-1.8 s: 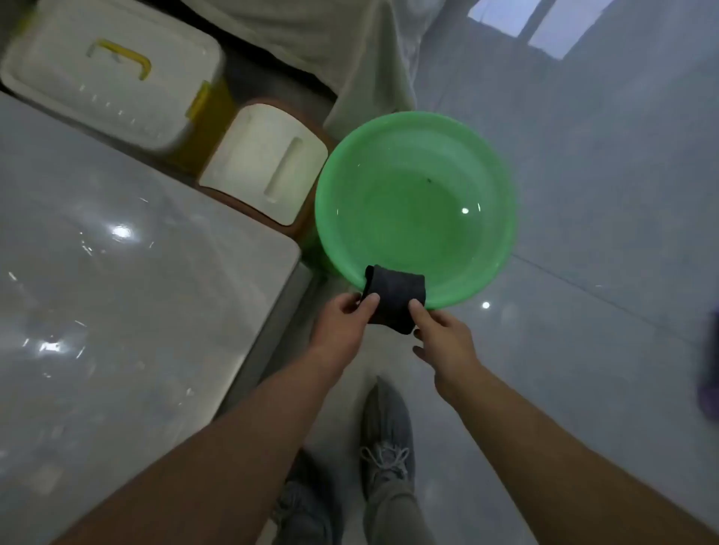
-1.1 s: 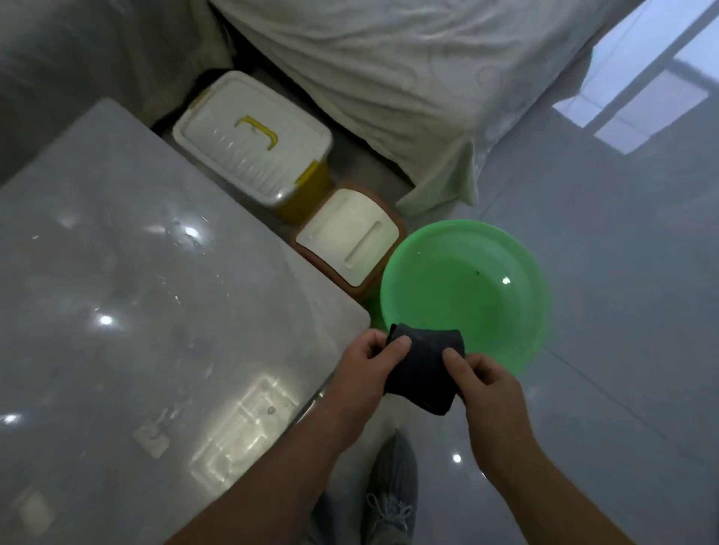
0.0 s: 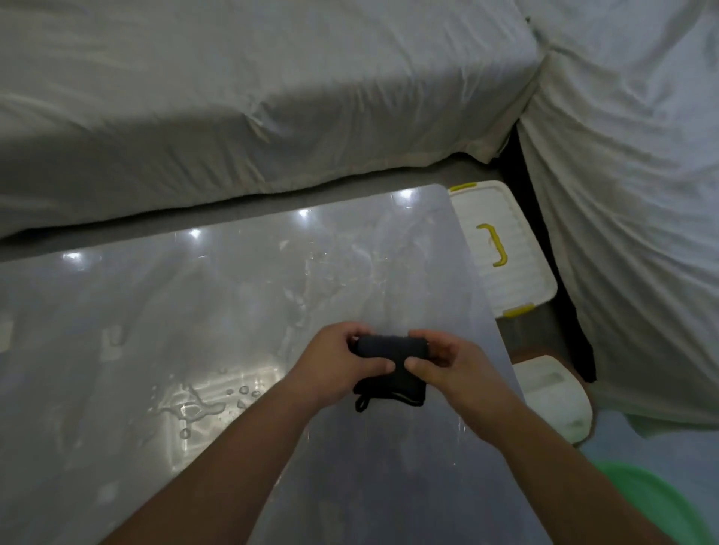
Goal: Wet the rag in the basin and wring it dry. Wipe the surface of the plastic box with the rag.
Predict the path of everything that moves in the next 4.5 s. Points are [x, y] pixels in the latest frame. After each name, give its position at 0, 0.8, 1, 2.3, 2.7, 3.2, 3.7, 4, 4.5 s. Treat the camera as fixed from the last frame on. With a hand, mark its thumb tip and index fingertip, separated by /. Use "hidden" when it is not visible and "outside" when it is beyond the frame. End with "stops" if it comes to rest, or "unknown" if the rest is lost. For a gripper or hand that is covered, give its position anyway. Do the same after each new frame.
dark gray rag: [397, 370] [419, 224] [409, 226] [338, 215] [407, 201] [409, 235] [333, 229] [334, 294] [311, 279]
left hand: [392, 368]/[383, 346] [341, 244]/[337, 241] [333, 269]/[318, 249] [331, 273]/[308, 251] [329, 275]/[312, 256] [332, 295]/[315, 273] [323, 341]/[305, 310] [320, 341]/[289, 313] [290, 354]/[267, 328]
right hand: [407, 364]/[407, 336] [418, 234]/[425, 203] [400, 233]/[413, 200] [341, 225]/[336, 197] [408, 214]/[406, 185] [411, 250]/[409, 220] [334, 243]/[331, 210] [345, 304]/[324, 276] [318, 293]/[304, 262]

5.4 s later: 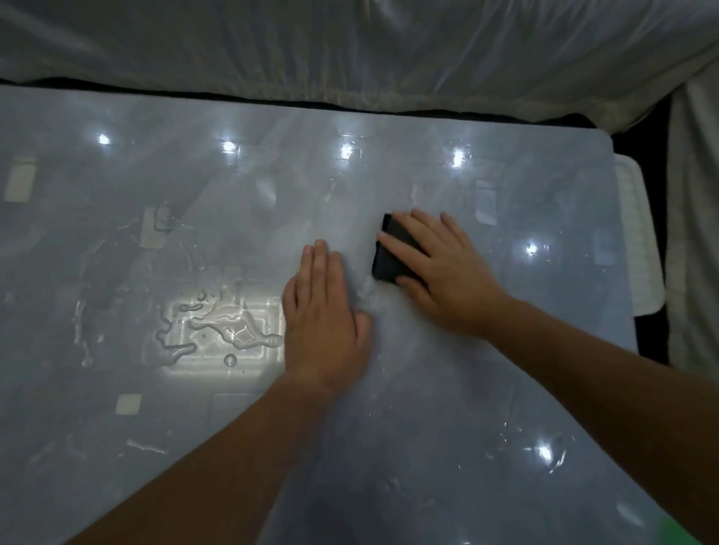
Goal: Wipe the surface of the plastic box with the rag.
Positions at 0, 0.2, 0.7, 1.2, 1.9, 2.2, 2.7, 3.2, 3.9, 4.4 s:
dark gray rag: [391, 254] [483, 203] [529, 220] [567, 229] [537, 427] [569, 366] [484, 324] [466, 316] [423, 496] [463, 515]
left hand: [352, 308]/[330, 252] [363, 305]/[335, 255] [443, 345]/[434, 296] [478, 373]/[462, 328] [488, 393]/[459, 336] [461, 416]/[440, 365] [392, 475]/[377, 415] [392, 478]/[377, 416] outside/[362, 492] outside/[372, 500]
right hand: [400, 276]/[385, 234] [480, 218]/[489, 177] [529, 237]/[539, 194] [569, 247]/[574, 204] [541, 454]/[527, 408] [570, 386]/[583, 342] [482, 343]/[498, 298] [465, 338]/[474, 293] [430, 524]/[434, 466] [469, 544]/[468, 486]

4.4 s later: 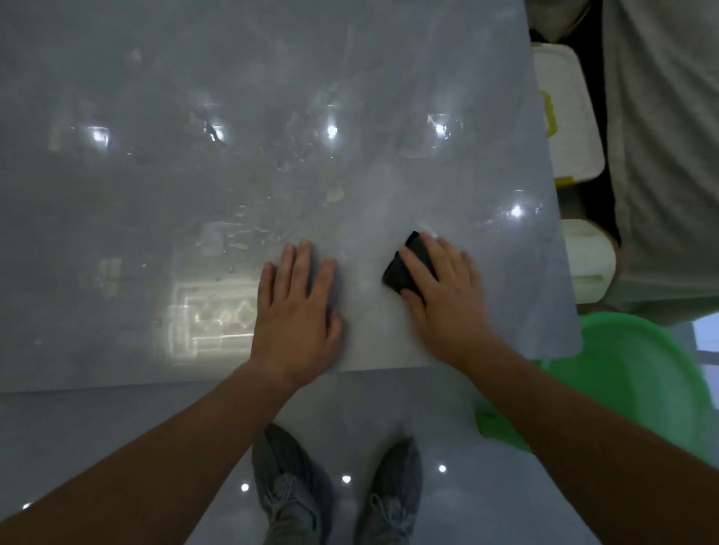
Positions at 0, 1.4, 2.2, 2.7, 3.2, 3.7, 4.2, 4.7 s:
dark gray rag: [403, 270] [501, 302] [313, 277] [307, 293] [321, 307] [319, 310] [329, 199] [308, 177]
left hand: [334, 310]/[326, 261] [381, 317]/[383, 281] [248, 290]/[256, 270] [278, 272]/[274, 271] [299, 283]/[310, 280] [270, 279]/[273, 269] [214, 276]/[215, 247] [192, 259]/[190, 227]
right hand: [408, 288]/[407, 249] [491, 322]/[517, 283] [313, 293]/[321, 259] [312, 233]/[312, 258] [306, 262]/[349, 253] [350, 285]/[351, 261] [290, 211]/[303, 167] [270, 176]/[282, 142]

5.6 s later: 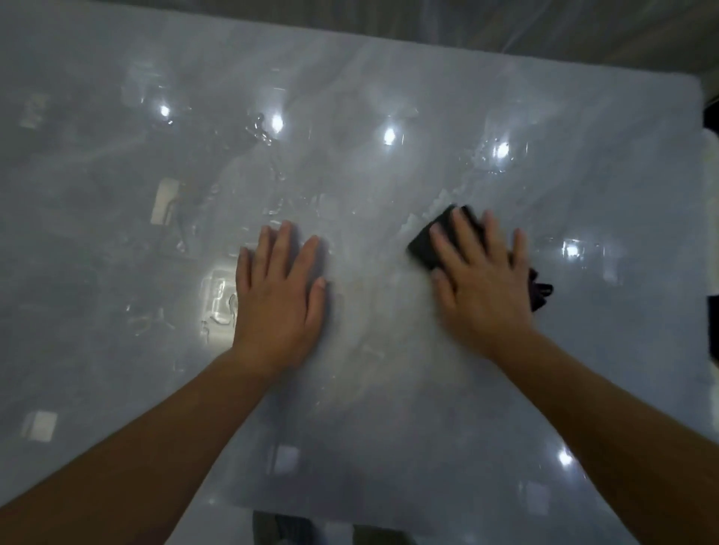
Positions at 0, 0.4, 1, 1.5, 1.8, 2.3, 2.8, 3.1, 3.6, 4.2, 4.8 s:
dark gray rag: [471, 257] [443, 221] [525, 141] [435, 92] [319, 117] [302, 116] [307, 186] [394, 154] [386, 226] [386, 335] [294, 420]
left hand: [318, 277]/[311, 240] [343, 218]/[335, 186] [367, 204]/[360, 184] [282, 202]/[268, 168] [242, 209]/[233, 169] [233, 206]/[230, 165] [219, 211]/[206, 164] [227, 267]/[233, 237] [222, 335]/[220, 295] [211, 403]/[213, 354] [148, 410]/[161, 366]
right hand: [437, 270]/[440, 229] [416, 239]/[407, 201] [490, 145]/[497, 111] [404, 92]/[411, 58] [293, 134]/[292, 97] [277, 134]/[275, 99] [284, 208]/[268, 172] [360, 151]/[375, 113] [351, 226]/[364, 187] [351, 346]/[362, 297] [257, 425]/[281, 374]

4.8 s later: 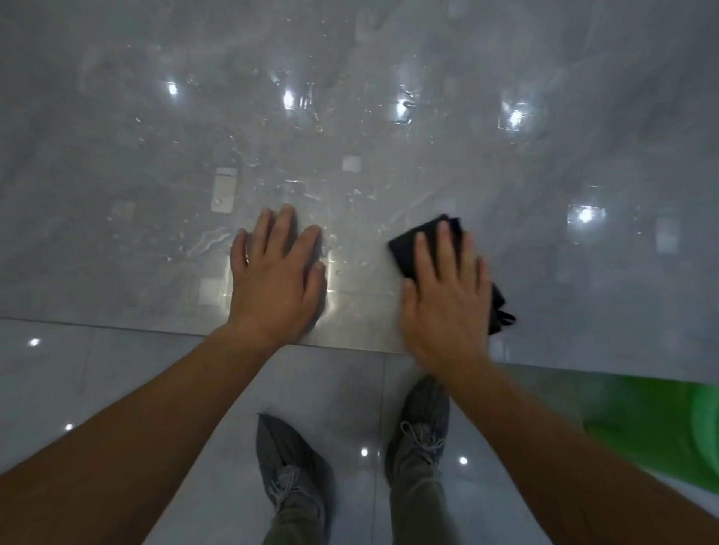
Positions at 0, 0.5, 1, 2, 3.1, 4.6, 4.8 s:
dark gray rag: [444, 273] [400, 206] [362, 179] [401, 66] outside outside outside
left hand: [316, 262]/[314, 233] [296, 265]/[295, 226] [279, 256]/[284, 225] [270, 139]/[250, 96] [272, 72]/[219, 30] [266, 72]/[222, 29] [266, 70]/[222, 29]
right hand: [409, 280]/[424, 236] [370, 218]/[377, 177] [331, 192]/[336, 154] [370, 60]/[385, 26] outside outside outside

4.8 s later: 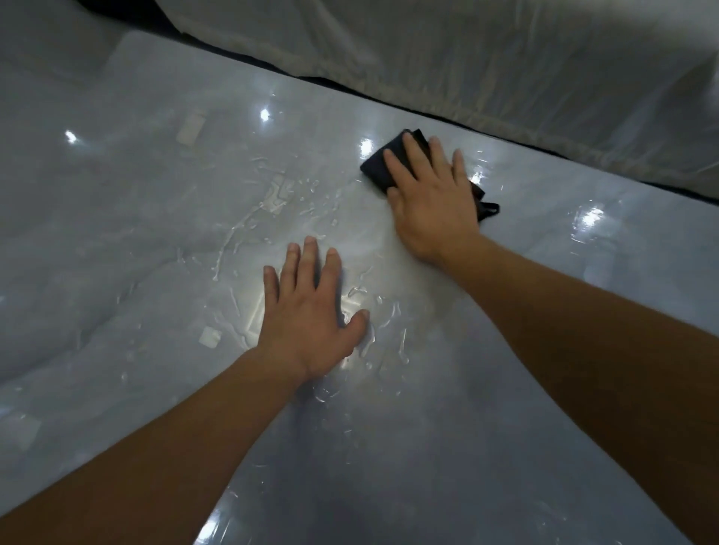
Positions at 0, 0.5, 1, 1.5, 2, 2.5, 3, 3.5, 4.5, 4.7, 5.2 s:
dark gray rag: [420, 180] [406, 264] [352, 276] [364, 308] [321, 292] [395, 353] [476, 422] [484, 534] [318, 403] [210, 425] [251, 452]
left hand: [366, 306]/[332, 245] [342, 303]/[329, 248] [260, 370]/[257, 315] [247, 375]/[247, 315] [209, 416]/[226, 361] [216, 467]/[236, 404] [270, 526]/[274, 460] [277, 527]/[278, 458] [127, 463]/[161, 409] [116, 464]/[145, 408] [116, 475]/[144, 409]
right hand: [394, 188]/[396, 154] [379, 282]/[379, 241] [324, 294]/[328, 252] [332, 313]/[348, 271] [284, 294]/[308, 251] [361, 351]/[383, 307] [439, 416]/[462, 368] [445, 531]/[465, 474] [289, 399]/[312, 353] [181, 443]/[191, 389] [213, 458]/[242, 405]

